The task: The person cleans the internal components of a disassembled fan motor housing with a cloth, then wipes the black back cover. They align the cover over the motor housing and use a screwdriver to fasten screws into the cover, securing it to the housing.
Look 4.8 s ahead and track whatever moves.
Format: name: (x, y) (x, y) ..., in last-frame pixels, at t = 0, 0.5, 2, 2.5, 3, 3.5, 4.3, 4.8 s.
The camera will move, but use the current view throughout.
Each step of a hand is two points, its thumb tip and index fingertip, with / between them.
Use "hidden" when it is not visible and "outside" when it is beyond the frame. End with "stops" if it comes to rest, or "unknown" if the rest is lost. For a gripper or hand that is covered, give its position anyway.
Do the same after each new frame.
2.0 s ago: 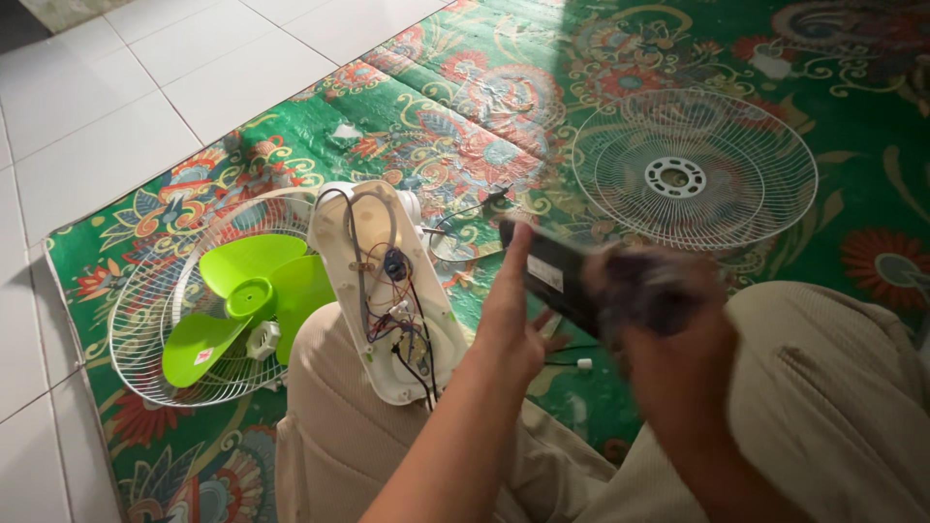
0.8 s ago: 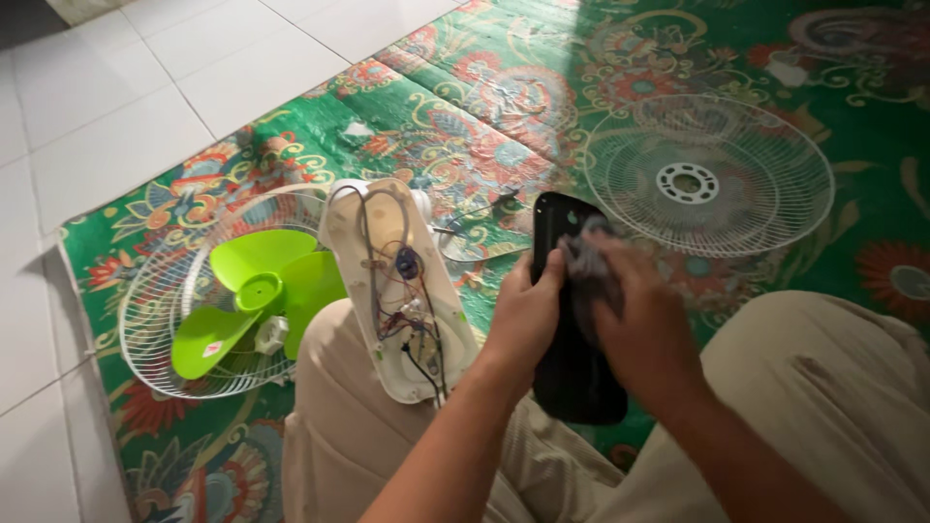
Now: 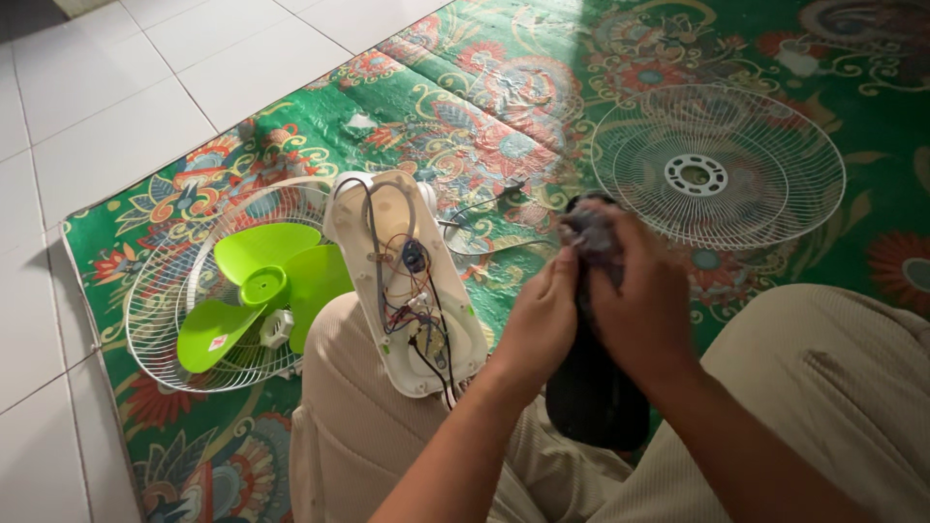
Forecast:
black plastic back cover: (591, 337) (595, 340) (564, 290) (614, 376) (581, 313) (563, 288) (468, 335) (468, 335)
gray cleaning cloth: (593, 237) (584, 243) (634, 429) (659, 304) (639, 322) (619, 332) (412, 219) (399, 229)
white fan motor housing with wires: (404, 282) (404, 282) (404, 282) (404, 282) (404, 282) (404, 282) (413, 303) (413, 302)
left hand: (563, 251)/(593, 260) (561, 256)/(591, 266) (503, 238)/(526, 256) (596, 282)/(599, 304) (539, 242)/(551, 262) (553, 249)/(506, 215) (388, 241)/(332, 197) (386, 235)/(350, 196)
right hand: (596, 257)/(591, 210) (590, 266)/(598, 218) (669, 410)/(628, 371) (636, 247)/(647, 233) (633, 292)/(627, 270) (628, 320)/(614, 300) (421, 211)/(410, 162) (409, 252)/(420, 236)

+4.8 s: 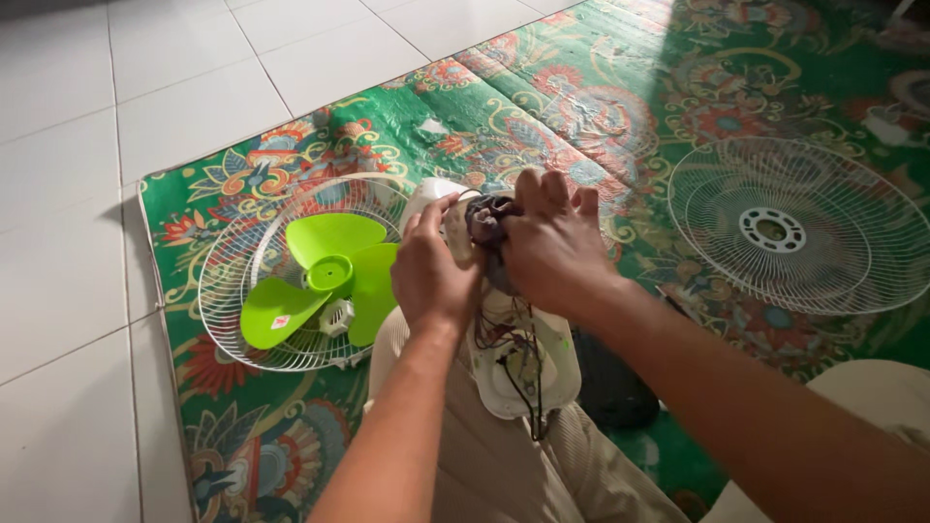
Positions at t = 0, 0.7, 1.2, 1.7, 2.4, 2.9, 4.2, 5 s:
gray cleaning cloth: (491, 232) (479, 238) (504, 252) (506, 258) (506, 249) (507, 243) (514, 218) (512, 214)
left hand: (480, 237)/(450, 194) (488, 232)/(455, 193) (487, 244)/(462, 197) (461, 234)/(463, 194) (469, 235)/(475, 193) (462, 243)/(463, 193) (463, 248)/(468, 199) (474, 214)/(480, 201)
right hand: (499, 257)/(510, 243) (506, 276)/(513, 263) (495, 248)/(510, 192) (501, 229)/(498, 205) (515, 216)/(493, 190) (502, 263)/(510, 222) (506, 249)/(498, 211) (510, 260)/(498, 221)

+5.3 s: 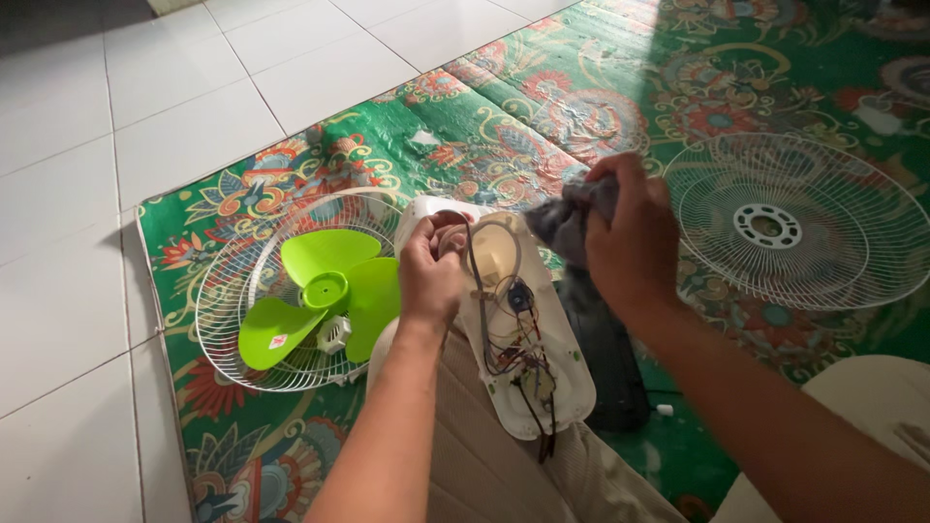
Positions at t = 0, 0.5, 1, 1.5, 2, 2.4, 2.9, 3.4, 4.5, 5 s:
black plastic back cover: (603, 349) (603, 349) (603, 349) (603, 349) (603, 349) (603, 349) (603, 349) (603, 349) (604, 337) (669, 282)
gray cleaning cloth: (573, 218) (505, 239) (513, 239) (611, 221) (596, 243) (596, 243) (595, 242) (628, 216) (650, 232) (650, 232)
white fan motor housing with wires: (523, 320) (512, 322) (523, 319) (527, 321) (526, 322) (544, 323) (558, 318) (562, 314) (513, 295) (513, 295)
left hand: (460, 233)/(468, 217) (467, 234)/(471, 217) (477, 209)/(472, 212) (478, 219)/(470, 218) (482, 219)/(472, 223) (474, 231)/(462, 225) (487, 238)/(485, 220) (479, 248)/(478, 227) (461, 296)/(462, 275) (595, 268)/(571, 242)
right hand: (590, 204)/(596, 173) (522, 257)/(514, 224) (517, 251)/(511, 225) (630, 168)/(646, 154) (645, 284)/(650, 269) (627, 363)/(644, 348) (585, 307)/(593, 283) (639, 284)/(638, 258) (580, 372)/(636, 323) (642, 307)/(649, 271)

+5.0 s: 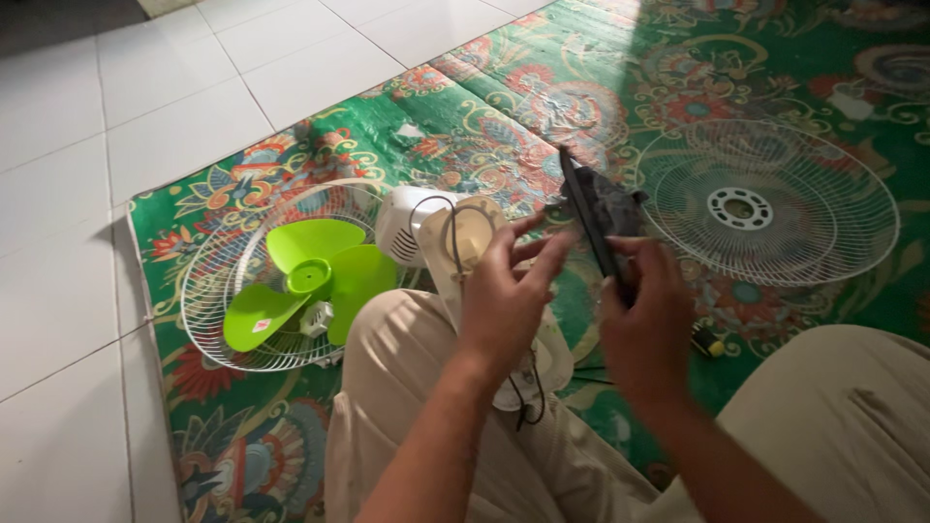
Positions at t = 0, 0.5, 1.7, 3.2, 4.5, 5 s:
black plastic back cover: (599, 240) (546, 262) (565, 256) (519, 254) (476, 251) (488, 279)
white fan motor housing with wires: (468, 261) (468, 261) (471, 253) (450, 255) (413, 239) (414, 244)
left hand: (558, 244)/(539, 223) (530, 235)/(530, 213) (530, 340)/(454, 277) (439, 293)/(454, 275) (443, 286)/(465, 290) (460, 278)/(449, 274)
right hand: (608, 285)/(615, 251) (525, 337)/(584, 244) (579, 257)/(557, 243) (506, 307)/(561, 223) (449, 290)/(510, 217) (517, 258)/(514, 272)

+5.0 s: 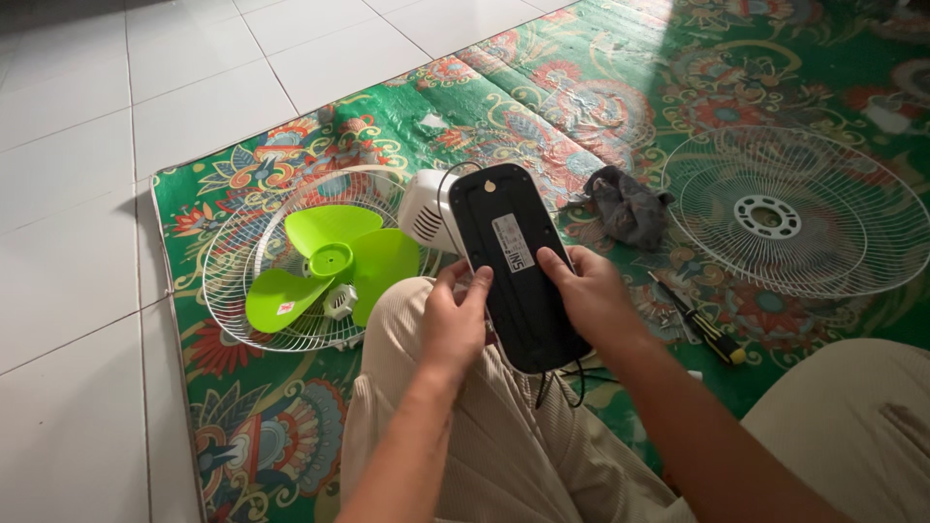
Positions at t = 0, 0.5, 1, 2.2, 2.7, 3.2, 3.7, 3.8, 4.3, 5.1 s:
black plastic back cover: (520, 269) (519, 245) (519, 226) (532, 287) (514, 219) (512, 222) (531, 294) stops
white fan motor housing with wires: (448, 230) (447, 216) (444, 207) (453, 221) (447, 206) (444, 204) (452, 219) stops
small metal keyhole bracket: hidden hidden hidden hidden hidden hidden hidden hidden (689, 324) (685, 303)
left hand: (486, 268)/(473, 264) (487, 248)/(476, 243) (497, 230)/(475, 223) (502, 244)/(466, 219) (518, 244)/(507, 237) (517, 256)/(495, 235) (521, 290)/(481, 273) (521, 286)/(474, 265) (517, 271)/(460, 244) (515, 280)/(462, 249)
right hand: (544, 252)/(540, 266) (559, 238)/(541, 258) (561, 222)/(543, 241) (577, 292)/(549, 296) (557, 245)/(546, 263) (554, 249)/(547, 266) (568, 338)/(563, 335) (575, 338)/(566, 338) (705, 336)/(729, 297) (690, 326)/(703, 305)

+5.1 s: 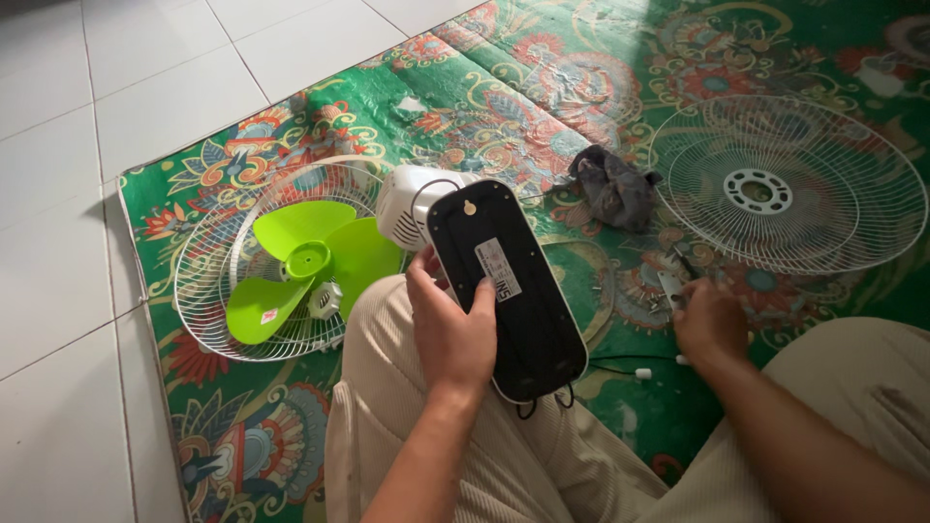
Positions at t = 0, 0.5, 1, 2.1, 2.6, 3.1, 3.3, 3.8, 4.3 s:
white fan motor housing with wires: (420, 215) (421, 217) (401, 208) stops
small metal keyhole bracket: (671, 289) (674, 293) (629, 269) (528, 244) (475, 226) (468, 221) (462, 216) (468, 215) (473, 215)
left hand: (489, 279)/(433, 248) (486, 283)/(428, 252) (519, 264)/(491, 223) (494, 257)/(484, 238) (445, 239)/(432, 229) (458, 238)/(431, 212) (454, 233)/(429, 210) (458, 231)/(432, 210) (470, 232)/(447, 208)
right hand: (676, 313)/(690, 290) (672, 318)/(699, 302) (651, 290)/(643, 280) (578, 241)/(564, 221) (509, 218)/(505, 196) (495, 200)/(505, 188) (494, 200)/(503, 190) (502, 210)/(506, 191) (508, 211)/(514, 192)

